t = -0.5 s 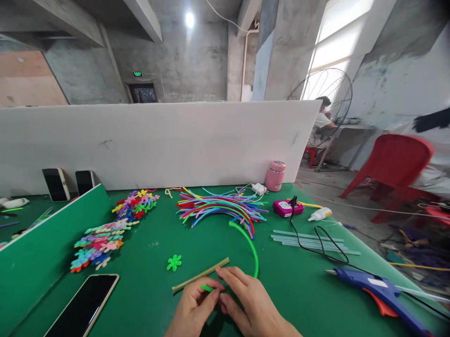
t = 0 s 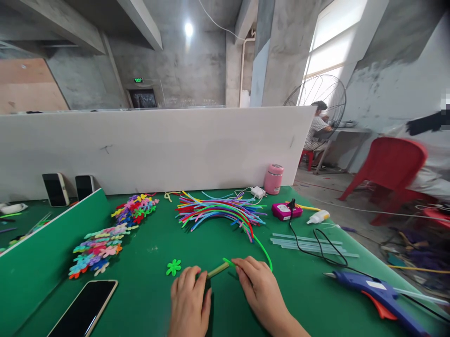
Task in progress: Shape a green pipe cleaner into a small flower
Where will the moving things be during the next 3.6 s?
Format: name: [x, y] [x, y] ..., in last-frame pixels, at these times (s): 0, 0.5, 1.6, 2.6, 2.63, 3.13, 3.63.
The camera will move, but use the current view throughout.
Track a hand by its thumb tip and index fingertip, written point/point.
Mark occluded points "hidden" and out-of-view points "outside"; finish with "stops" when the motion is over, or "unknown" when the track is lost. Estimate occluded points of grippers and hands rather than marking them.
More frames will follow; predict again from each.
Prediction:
green pipe cleaner: [270, 265] [270, 261] [258, 272] [242, 274] [245, 273] [226, 239] [255, 284]
bamboo stick: [210, 274] [208, 280] [223, 316] [227, 292] [227, 294] [192, 291] [206, 310]
left hand: [205, 288]/[210, 274] [197, 284]/[206, 285] [229, 323]/[217, 328] [223, 306]/[231, 292] [223, 307]/[233, 297] [198, 274]/[199, 255] [215, 284]/[221, 273]
right hand: [240, 268]/[230, 264] [242, 266]/[232, 262] [236, 301]/[224, 316] [244, 282]/[231, 267] [246, 276]/[234, 262] [243, 263]/[234, 255] [247, 245]/[243, 235]

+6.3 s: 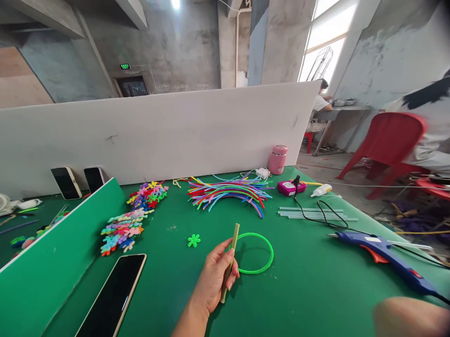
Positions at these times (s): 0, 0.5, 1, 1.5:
green pipe cleaner: [272, 254] [273, 253] [262, 269] [266, 285]

